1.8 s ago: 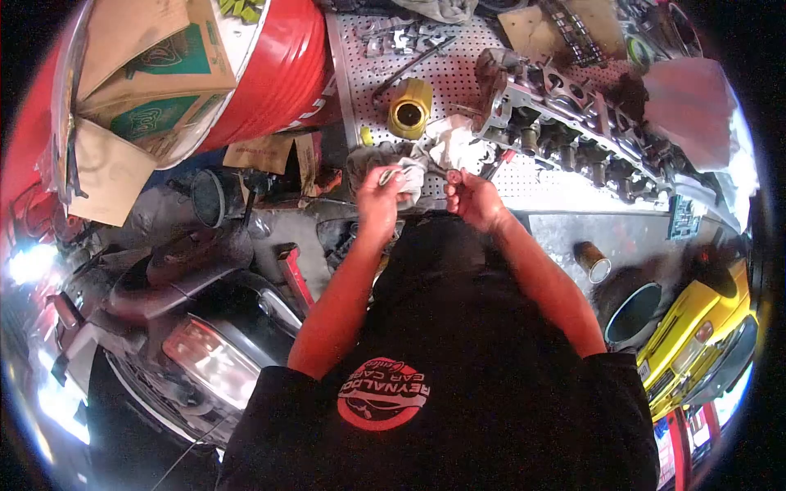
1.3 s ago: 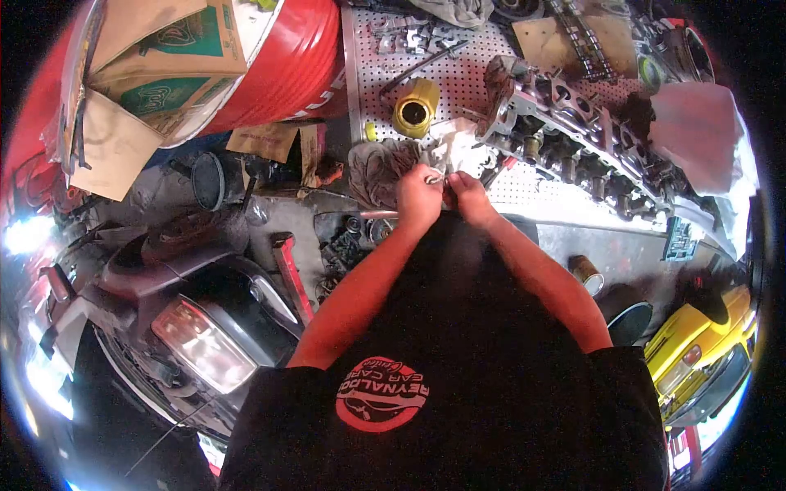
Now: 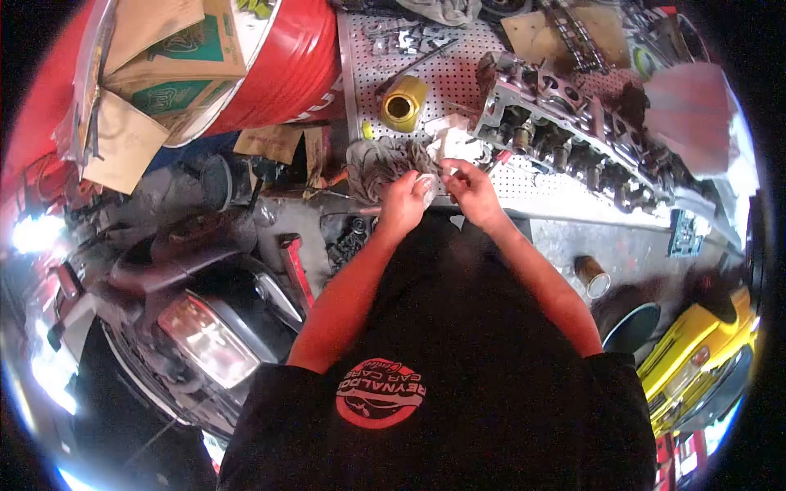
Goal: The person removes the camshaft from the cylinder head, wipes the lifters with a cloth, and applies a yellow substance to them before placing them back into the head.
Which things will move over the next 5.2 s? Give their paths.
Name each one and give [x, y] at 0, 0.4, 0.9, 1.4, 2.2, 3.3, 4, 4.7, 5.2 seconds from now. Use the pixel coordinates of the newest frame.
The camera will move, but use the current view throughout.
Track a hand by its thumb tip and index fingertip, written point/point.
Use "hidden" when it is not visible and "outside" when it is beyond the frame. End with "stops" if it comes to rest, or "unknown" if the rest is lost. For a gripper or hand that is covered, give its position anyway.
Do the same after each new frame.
small metal valve lifter: [447, 173] [427, 185] [427, 179] [416, 184] [429, 185] [447, 223] [465, 216] [480, 255] [510, 260]
grey wiping rag: [388, 169] [385, 161] [384, 159] [380, 162] [373, 155] stops
left hand: [428, 182]/[424, 180] [425, 195]/[403, 190] [412, 181]/[410, 172] [409, 163]/[409, 156] [417, 185]/[429, 178] [434, 239]/[447, 208] [447, 231]/[450, 214] [467, 245]/[476, 235] [494, 247]/[498, 244]
right hand: [445, 179]/[443, 172] [430, 182]/[431, 196] [434, 176]/[430, 188] [422, 184]/[419, 196] [461, 200]/[441, 189] [473, 220]/[451, 194] [464, 226]/[476, 202] [505, 255]/[489, 249] [517, 307]/[517, 298]

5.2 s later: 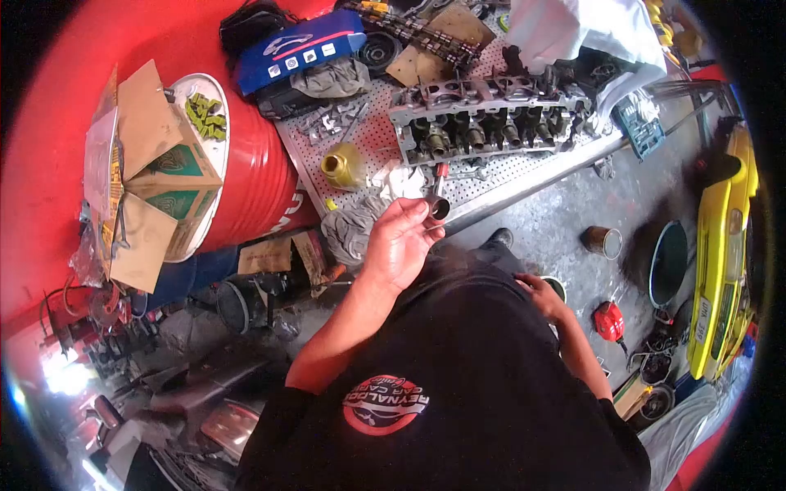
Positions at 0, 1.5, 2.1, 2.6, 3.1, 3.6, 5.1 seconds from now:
small metal valve lifter: [438, 209] [585, 190] [622, 193] [605, 193] [578, 178] [579, 172] [537, 214]
left hand: [418, 204]/[422, 203] [589, 199]/[587, 193] [626, 199]/[625, 195] [610, 195]/[602, 195] [583, 183]/[579, 185] [584, 172]/[578, 179] [544, 215]/[531, 219]
right hand: [518, 282]/[518, 278] [598, 183]/[584, 193] [622, 186]/[621, 190] [604, 141]/[596, 145] [491, 70]/[489, 59] [476, 77]/[478, 69] [484, 91]/[495, 83]

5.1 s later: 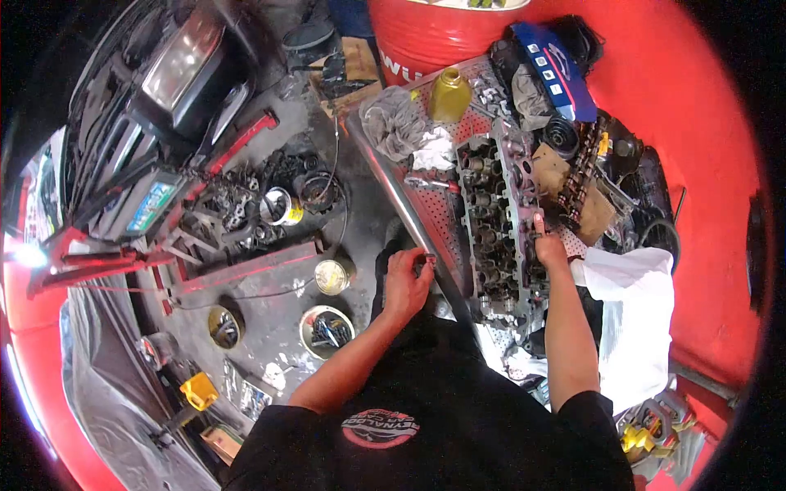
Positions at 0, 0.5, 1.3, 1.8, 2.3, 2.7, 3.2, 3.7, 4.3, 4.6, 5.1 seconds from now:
small yellow strip packet: [415, 95] [415, 95] [413, 85] [412, 78] [513, 152] [552, 220] [550, 211] [541, 202] [397, 117] [393, 100] [381, 139]
aluminium cylinder head: [501, 223] [495, 220] [497, 213] [493, 214] [505, 206] [499, 216] [499, 215] [497, 212] [494, 217] [495, 226] [501, 237]
left hand: [428, 267]/[423, 253] [400, 93]/[399, 94] [420, 92]/[413, 90] [411, 81]/[415, 74] [507, 147]/[516, 138] [558, 212]/[559, 213] [554, 201]/[550, 206] [546, 186]/[542, 192] [399, 117]/[394, 118] [399, 119]/[391, 116] [382, 142]/[368, 140]
right hand: [537, 215]/[546, 236] [535, 216]/[541, 249] [532, 211]/[535, 247] [530, 216]/[534, 247] [552, 215]/[555, 220] [557, 225]/[543, 230] [551, 229]/[545, 230] [554, 225]/[549, 228] [528, 219]/[538, 237] [527, 219]/[535, 234] [525, 218]/[525, 235]

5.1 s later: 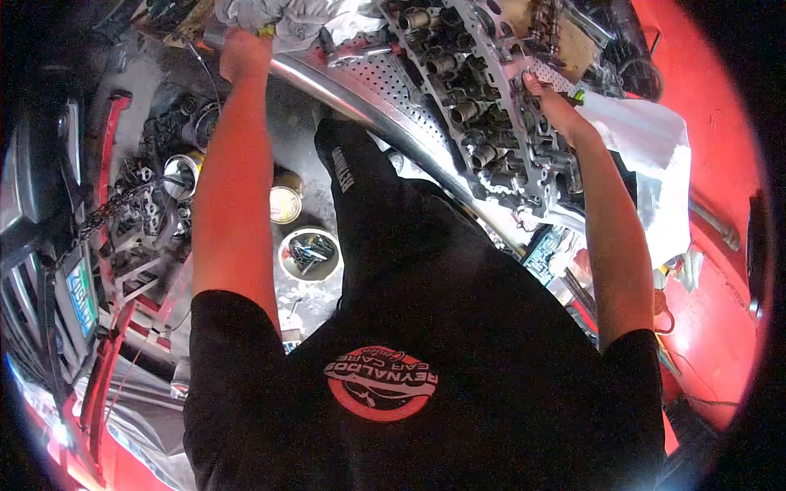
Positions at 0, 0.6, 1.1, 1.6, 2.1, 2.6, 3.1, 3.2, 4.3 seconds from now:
left hand: [269, 33]/[246, 42] [425, 160]/[426, 139] [498, 208]/[511, 168] [500, 203]/[505, 162] [502, 189]/[505, 148] [478, 196]/[477, 175] [488, 180]/[468, 169] [488, 167]/[467, 168] [491, 163]/[474, 164]
right hand: [525, 75]/[517, 88] [527, 79]/[518, 101] [533, 82]/[527, 87] [532, 88]/[518, 98] [535, 89]/[514, 108] [534, 87]/[516, 100] [535, 86]/[533, 89] [540, 82]/[529, 86] [538, 83]/[528, 96]

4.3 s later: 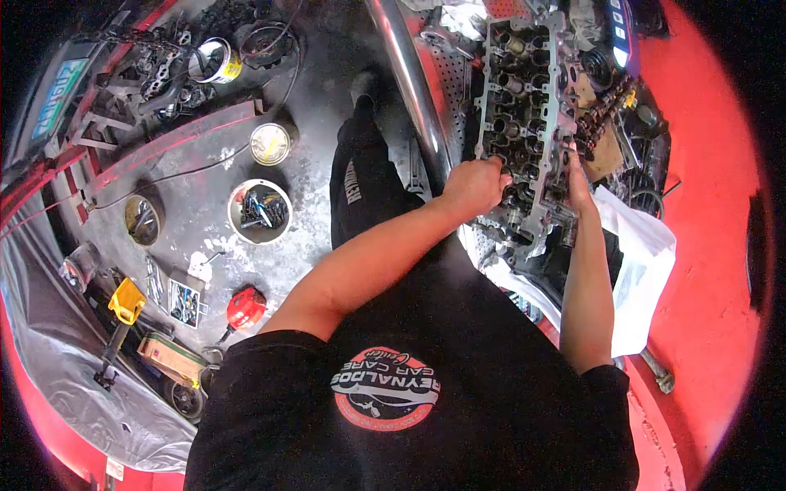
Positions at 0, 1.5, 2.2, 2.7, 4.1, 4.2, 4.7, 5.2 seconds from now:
small metal valve lifter: hidden hidden [524, 151] hidden [594, 177] [591, 179] [568, 156] hidden
aluminium cylinder head: [523, 137] [524, 135] [522, 135] [537, 127] [550, 131] [547, 131] [534, 124] [525, 129]
left hand: [510, 179]/[492, 175] [489, 154]/[485, 148] [528, 162]/[526, 150] [597, 165]/[599, 152] [600, 185]/[609, 174] [597, 185]/[606, 177] [561, 162]/[566, 142] [533, 155]/[527, 134]
right hand: [575, 145]/[555, 160] [567, 149]/[555, 147] [568, 150]/[556, 146] [594, 171]/[583, 159] [592, 174]/[582, 161] [591, 176]/[582, 163] [593, 161]/[572, 152] [565, 151]/[554, 148]

